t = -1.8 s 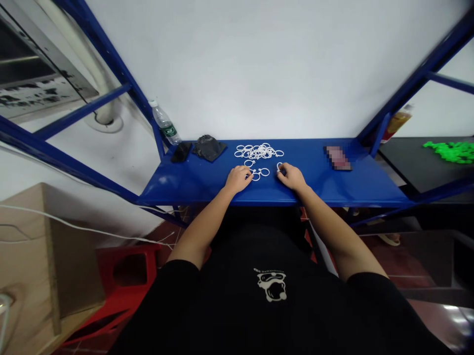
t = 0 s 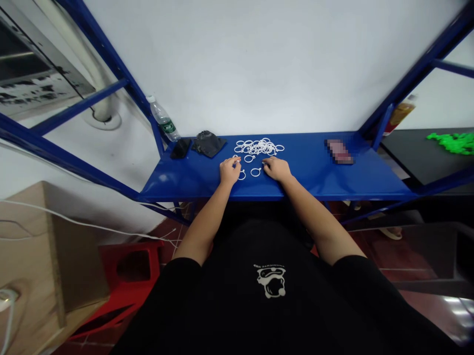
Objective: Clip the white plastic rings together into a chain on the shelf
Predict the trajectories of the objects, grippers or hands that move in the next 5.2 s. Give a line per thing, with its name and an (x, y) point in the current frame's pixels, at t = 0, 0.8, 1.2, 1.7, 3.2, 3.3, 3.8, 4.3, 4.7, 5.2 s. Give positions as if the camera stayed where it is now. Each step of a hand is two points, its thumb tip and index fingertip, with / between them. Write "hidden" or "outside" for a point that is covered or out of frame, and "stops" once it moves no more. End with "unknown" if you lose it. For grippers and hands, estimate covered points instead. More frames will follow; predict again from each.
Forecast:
white plastic ring: (264, 164) (271, 158) (271, 158) (272, 158) hidden hidden hidden hidden hidden hidden
white plastic ring: (256, 173) (256, 173) (256, 173) (256, 173) (256, 173) (252, 173) (261, 165) (264, 167) (263, 160) (264, 161)
white plastic ring: (241, 176) (241, 176) (241, 176) (241, 176) (239, 166) (238, 166) (241, 165) (242, 162) (239, 163) (244, 161)
left hand: (237, 162)/(242, 159) (234, 164)/(241, 163) (234, 165)/(242, 159) (239, 165)/(246, 156) (239, 166)/(242, 165) (238, 167)/(242, 165) (236, 167)/(243, 166) (237, 167)/(245, 164) (245, 169)/(247, 168) (247, 171)/(248, 165)
right hand: (264, 165)/(262, 162) (271, 161)/(267, 158) (272, 162)/(268, 158) (272, 162)/(267, 161) (257, 169)/(256, 163) (251, 175)/(250, 167) (259, 167)/(257, 164) (260, 169)/(257, 167) (262, 168)/(257, 165) (264, 165)/(258, 161)

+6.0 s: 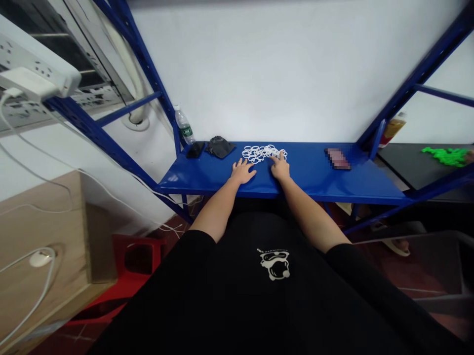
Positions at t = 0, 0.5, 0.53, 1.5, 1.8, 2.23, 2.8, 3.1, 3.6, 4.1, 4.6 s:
left hand: (256, 170)/(254, 164) (259, 169)/(247, 156) (259, 168)/(247, 155) (262, 159)/(254, 148) (262, 159)/(258, 150) (262, 158)/(264, 155) (263, 162)/(263, 156) (263, 163)/(262, 155) (264, 154)/(266, 151) stops
right hand: (274, 165)/(270, 157) (270, 161)/(286, 148) (269, 161)/(287, 147) (263, 157)/(270, 148) (269, 153)/(267, 151) (267, 157)/(267, 153) (267, 156)/(266, 150) (268, 156)/(265, 154) (264, 150)/(263, 152) (265, 150)/(262, 151) (265, 151)/(266, 155)

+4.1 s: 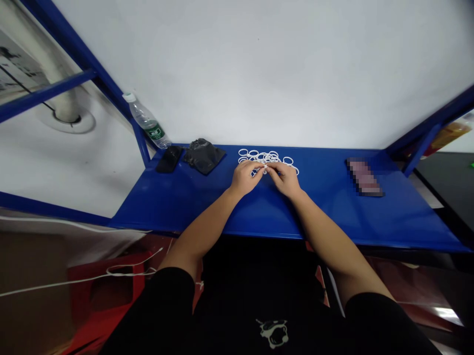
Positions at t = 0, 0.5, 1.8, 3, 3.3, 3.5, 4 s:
white plastic ring: (264, 169) (264, 172) (269, 197) (268, 201) stops
white plastic ring: hidden hidden (286, 166) (265, 171) (266, 172) (265, 174) (267, 185)
left hand: (263, 167)/(264, 167) (263, 169)/(264, 171) (274, 199)/(270, 192) (265, 165)/(265, 164) (268, 168)/(265, 169) (268, 169)/(265, 171) (269, 179)/(269, 181)
right hand: (267, 168)/(262, 167) (266, 170)/(267, 174) (285, 169)/(280, 163) (268, 174)/(261, 164) (267, 170)/(265, 171) (267, 171)/(266, 174) (289, 160)/(287, 159)

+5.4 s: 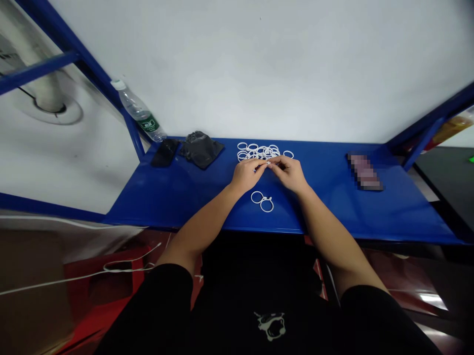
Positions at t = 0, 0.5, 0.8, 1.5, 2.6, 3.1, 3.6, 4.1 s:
white plastic ring: (268, 164) (268, 166) (269, 165) (273, 193) (273, 197) stops
white plastic ring: hidden hidden hidden (289, 164) (273, 174) (276, 184) stops
left hand: (264, 164)/(267, 164) (263, 166)/(267, 167) (264, 164)/(267, 164) (274, 190)/(275, 190) (268, 169)/(268, 172) (258, 162)/(259, 161) (254, 171)/(255, 169) (257, 168)/(257, 165)
right hand: (267, 164)/(266, 164) (266, 165)/(269, 170) (266, 164)/(269, 167) (286, 166)/(283, 161) (269, 172)/(273, 171) (267, 184)/(270, 183) (289, 158)/(284, 152) (286, 161)/(282, 159)

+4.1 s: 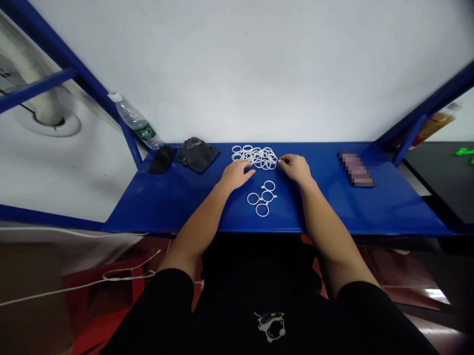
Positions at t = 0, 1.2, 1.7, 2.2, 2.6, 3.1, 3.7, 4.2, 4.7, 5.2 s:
white plastic ring: (281, 160) (262, 182) (260, 190) (260, 190) (260, 190) (260, 190) (260, 190) (260, 190) (260, 190) hidden
white plastic ring: hidden (246, 167) (249, 166) (261, 166) (261, 169) (267, 170) (267, 189) (267, 191) (267, 191) hidden
white plastic ring: hidden hidden hidden hidden hidden (247, 170) (250, 172) (261, 170) (260, 172) (261, 185)
left hand: (253, 170)/(253, 166) (245, 170)/(249, 166) (247, 167)/(251, 166) (257, 166)/(259, 167) (258, 167)/(259, 169) (250, 159)/(250, 158) (250, 172)/(253, 172) (259, 170)/(259, 169) (258, 172)/(257, 174) (265, 186)/(263, 187)
right hand: (280, 161)/(278, 160) (260, 180)/(261, 181) (260, 177)/(258, 178) (261, 167)/(257, 166) (261, 169)/(259, 171) (269, 167)/(273, 173) (261, 180)/(270, 182) (262, 171)/(259, 172) (261, 174)/(261, 179) (279, 163)/(273, 151)

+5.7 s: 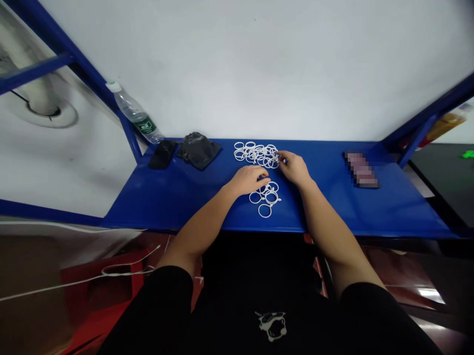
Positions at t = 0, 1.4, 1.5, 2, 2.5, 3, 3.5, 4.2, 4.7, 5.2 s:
white plastic ring: (277, 158) (276, 162) (276, 163) (273, 164) (266, 167) (264, 167) (261, 164) (274, 178) stops
left hand: (267, 179)/(267, 178) (266, 181)/(266, 183) (267, 181)/(267, 182) (263, 169)/(264, 165) (263, 164)/(265, 164) (261, 163)/(263, 165) (259, 161)/(261, 163) (271, 177)/(275, 172) (263, 166)/(266, 160) (264, 167)/(261, 166)
right hand: (280, 162)/(274, 155) (279, 162)/(278, 160) (279, 163)/(278, 159) (274, 161)/(273, 162) (266, 164)/(263, 163) (266, 164)/(265, 168) (271, 161)/(267, 162) (274, 165)/(272, 165) (268, 164)/(265, 164) (263, 166)/(263, 166)

